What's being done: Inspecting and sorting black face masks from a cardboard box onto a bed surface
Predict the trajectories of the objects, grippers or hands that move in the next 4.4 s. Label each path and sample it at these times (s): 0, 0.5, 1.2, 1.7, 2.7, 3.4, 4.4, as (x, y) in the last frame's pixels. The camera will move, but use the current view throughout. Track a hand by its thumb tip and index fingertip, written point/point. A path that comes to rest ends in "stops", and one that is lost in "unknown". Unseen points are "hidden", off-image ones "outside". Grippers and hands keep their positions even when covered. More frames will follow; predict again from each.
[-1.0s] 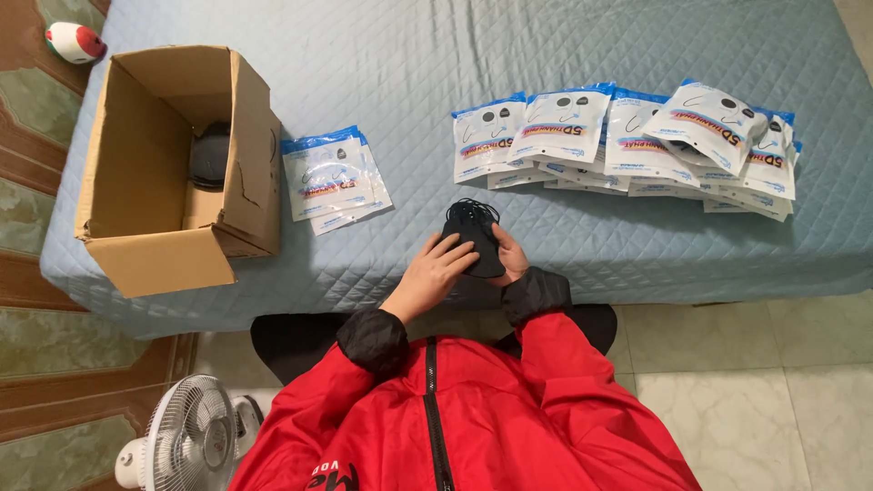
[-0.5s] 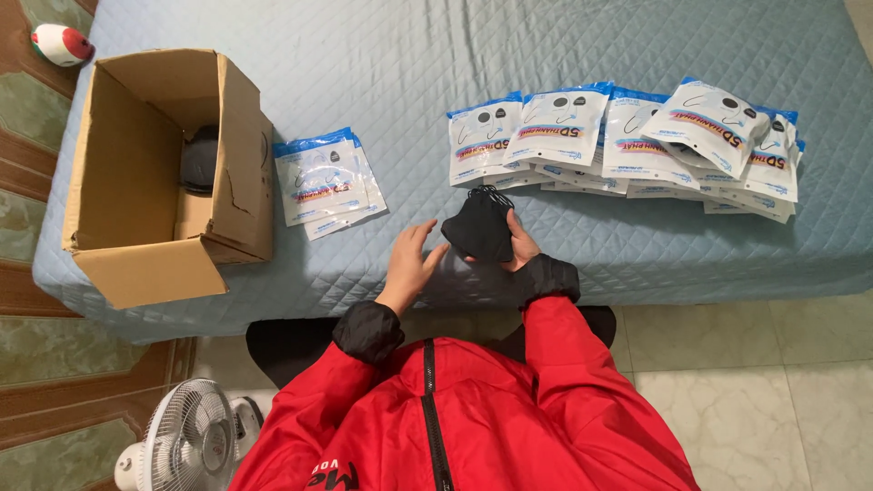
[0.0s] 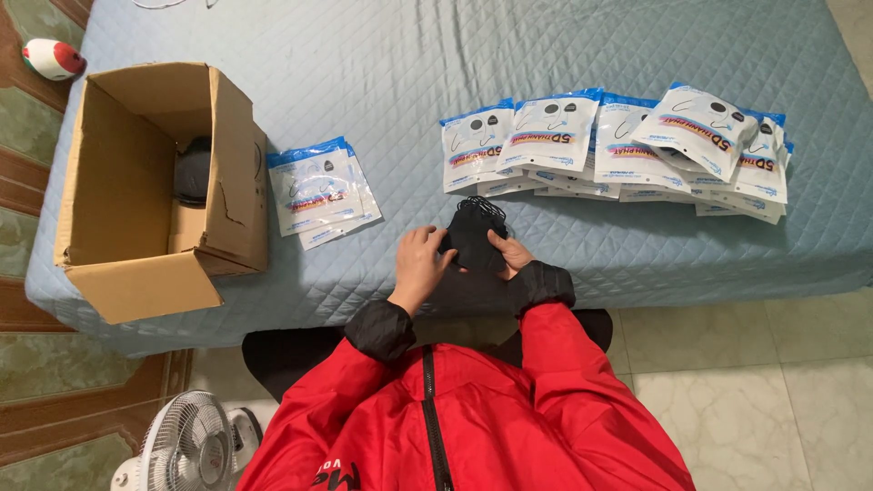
left hand: (453, 250)/(444, 231) (453, 253)/(443, 238) (440, 248)/(433, 241) (391, 240)/(380, 223) (448, 247)/(437, 227) (452, 258)/(444, 236) (405, 237)/(405, 223)

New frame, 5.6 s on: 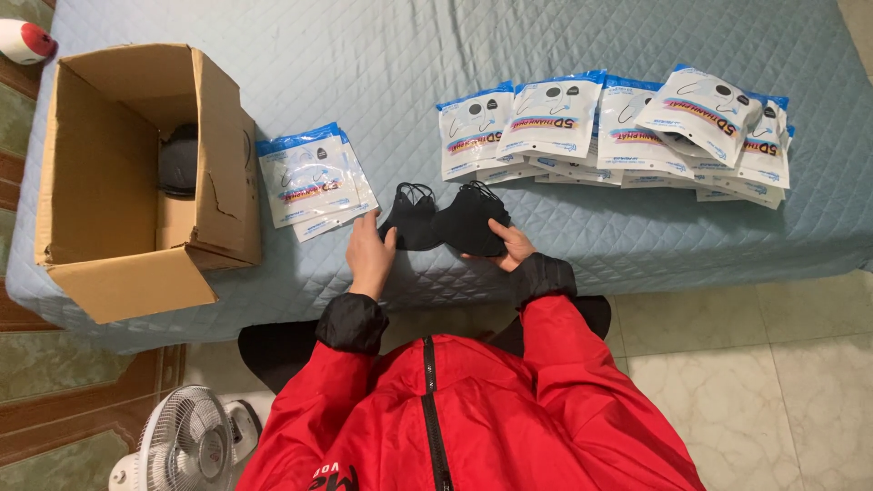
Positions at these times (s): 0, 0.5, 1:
left hand: (392, 232)/(377, 214) (442, 234)/(431, 214) (431, 233)/(431, 226)

